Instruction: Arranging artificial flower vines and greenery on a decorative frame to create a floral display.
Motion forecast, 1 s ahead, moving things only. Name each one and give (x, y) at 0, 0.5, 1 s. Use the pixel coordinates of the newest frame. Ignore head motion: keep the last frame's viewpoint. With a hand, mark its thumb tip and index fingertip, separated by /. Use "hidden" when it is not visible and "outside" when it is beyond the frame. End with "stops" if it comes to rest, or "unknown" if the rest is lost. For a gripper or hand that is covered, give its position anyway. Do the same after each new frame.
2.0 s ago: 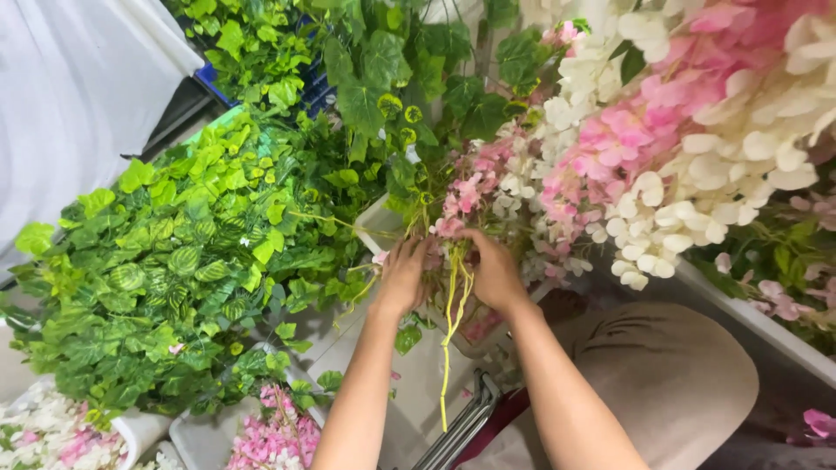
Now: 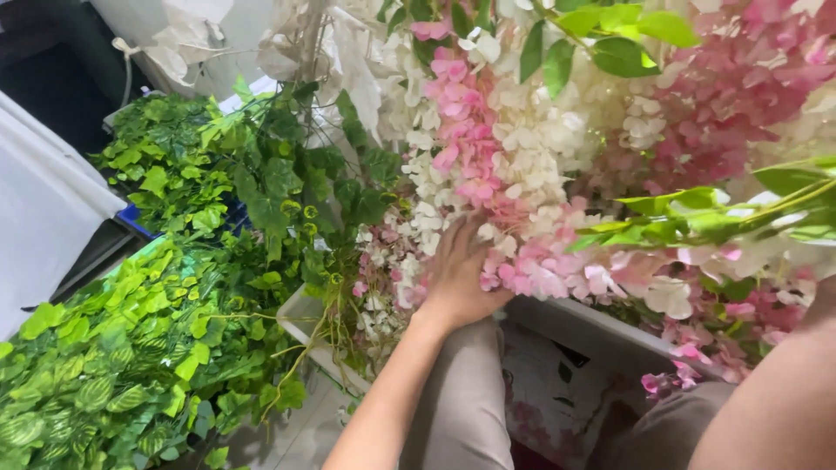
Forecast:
bunch of white and pink wisteria vines with yellow-green stems: hidden (736, 326) (773, 363)
left hand: (513, 289)/(492, 247) (622, 348)/(620, 334) (695, 398)/(703, 333)

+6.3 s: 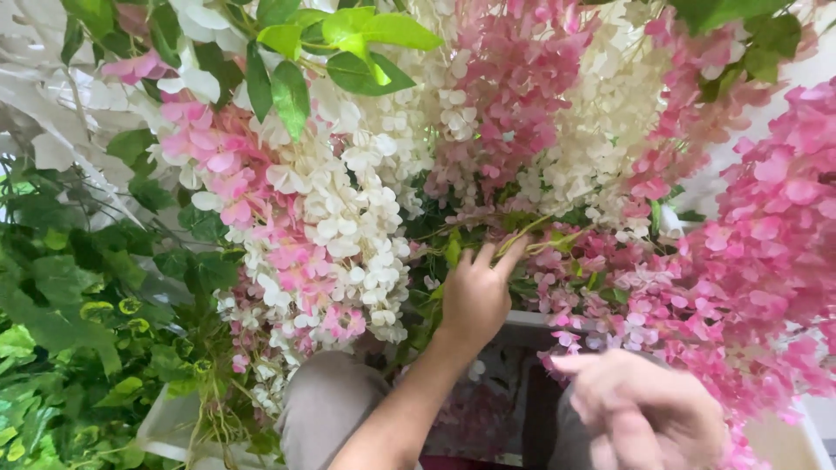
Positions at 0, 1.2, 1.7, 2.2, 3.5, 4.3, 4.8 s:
bunch of white and pink wisteria vines with yellow-green stems: (490, 294) (490, 323) (503, 342) (496, 325) (526, 330) (490, 342) (489, 368)
left hand: (492, 271)/(522, 240) (516, 266)/(525, 235) (506, 254)/(505, 214) (492, 251)/(492, 232) (541, 296)/(534, 280) (511, 258)/(510, 276) (524, 323)/(519, 319)
right hand: (591, 345)/(579, 355) (538, 243)/(539, 235) (547, 236)/(542, 231) (563, 237)/(563, 237) (561, 236)/(572, 243) (524, 244)/(519, 235) (522, 258)/(512, 265)

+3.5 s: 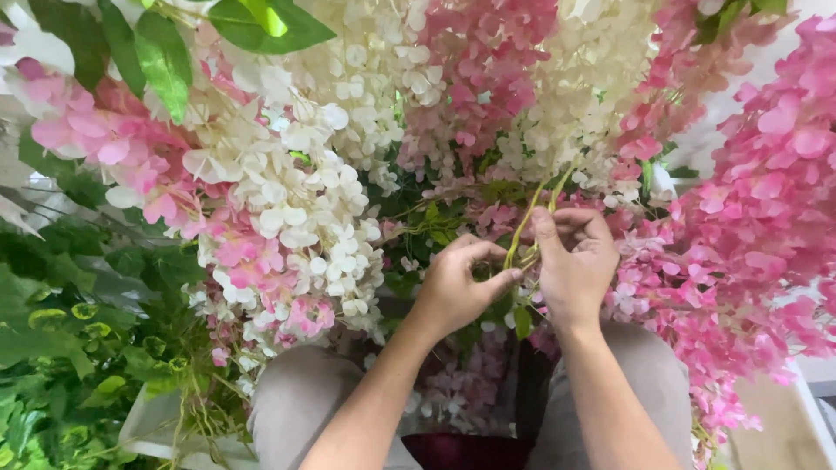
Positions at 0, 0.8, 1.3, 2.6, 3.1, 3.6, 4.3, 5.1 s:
bunch of white and pink wisteria vines with yellow-green stems: (503, 313) (464, 329) (463, 358) (449, 382) (461, 368) (465, 354) (462, 354) (520, 346)
left hand: (518, 276)/(510, 258) (481, 237)/(483, 256) (496, 312)/(493, 304) (459, 291)/(457, 290) (465, 291)/(477, 319) (482, 287)/(474, 274) (458, 265)/(475, 283) (459, 261)/(469, 252)
right hand: (538, 207)/(552, 214) (498, 219)/(493, 208) (496, 235)/(486, 242) (460, 267)/(467, 266) (475, 259)/(472, 259) (468, 262)/(474, 267) (505, 236)/(486, 236) (516, 250)/(489, 263)

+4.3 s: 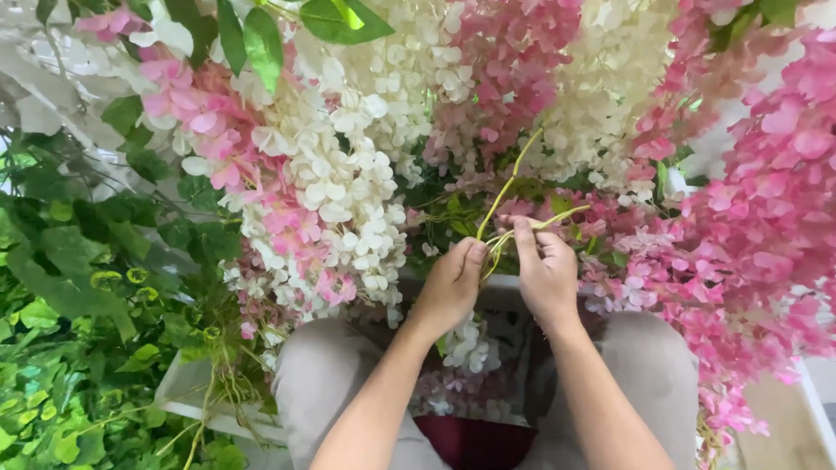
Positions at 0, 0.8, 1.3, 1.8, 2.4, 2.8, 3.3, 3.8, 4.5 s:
bunch of white and pink wisteria vines with yellow-green stems: (477, 326) (530, 320) (522, 321) (515, 322) (508, 321) (498, 304) (480, 303) (487, 299) (491, 295)
left hand: (477, 247)/(492, 264) (479, 241)/(488, 234) (517, 271)/(523, 285) (544, 293)/(530, 302) (541, 287)/(528, 306) (523, 271)/(513, 293) (497, 276)/(485, 302) (514, 274)/(472, 303) (482, 252)/(471, 292)
right hand: (521, 221)/(504, 221) (531, 235)/(505, 246) (573, 224)/(564, 204) (593, 222)/(582, 212) (579, 214)/(577, 201) (555, 224)/(597, 191) (476, 251)/(514, 269) (514, 232)/(542, 263) (507, 220)/(529, 264)

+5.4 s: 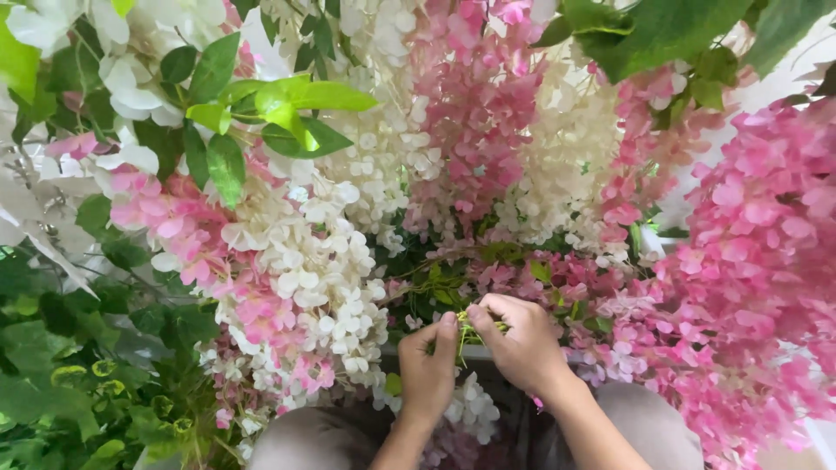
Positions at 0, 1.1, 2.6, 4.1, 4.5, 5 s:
bunch of white and pink wisteria vines with yellow-green stems: (473, 372) (521, 334) (648, 340) outside outside hidden
left hand: (451, 316)/(442, 360) (519, 368)/(467, 304) (647, 322)/(651, 309) outside outside outside
right hand: (470, 307)/(492, 333) (584, 259)/(577, 282) (707, 222)/(677, 216) outside unknown

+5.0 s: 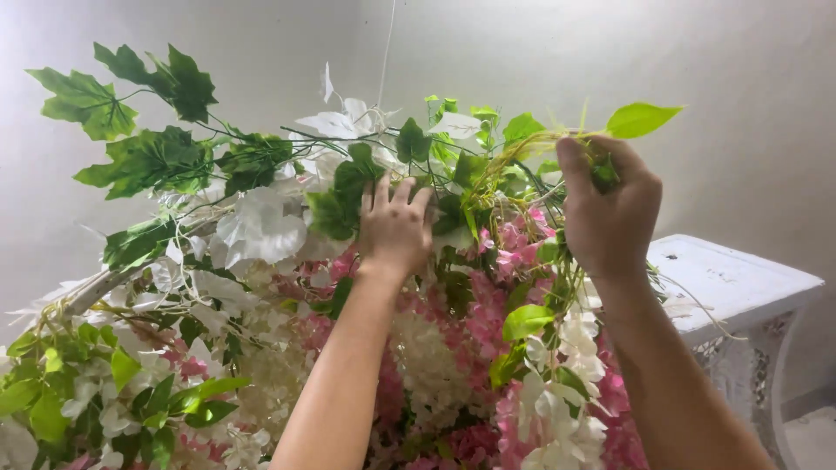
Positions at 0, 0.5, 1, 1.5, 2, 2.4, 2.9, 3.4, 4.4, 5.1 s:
bunch of white and pink wisteria vines with yellow-green stems: (562, 320) (525, 303) (515, 305) (516, 281) (506, 310) (543, 289) (529, 309) (581, 292) (540, 308) (493, 312)
left hand: (427, 216)/(429, 197) (427, 216)/(419, 181) (422, 210)/(418, 185) (405, 200)/(415, 185) (419, 214)/(426, 188) (396, 217)/(425, 182) (398, 212)/(423, 187) (417, 216)/(427, 180) (416, 208)/(427, 184) (423, 208)/(425, 189)
right hand: (567, 135)/(569, 153) (501, 107)/(512, 109) (455, 133)/(469, 154) (469, 133)/(483, 134) (455, 174)/(466, 177) (485, 121)/(509, 127) (481, 151)/(481, 163) (537, 120)/(525, 126) (480, 148)/(493, 155) (459, 226)/(477, 206)

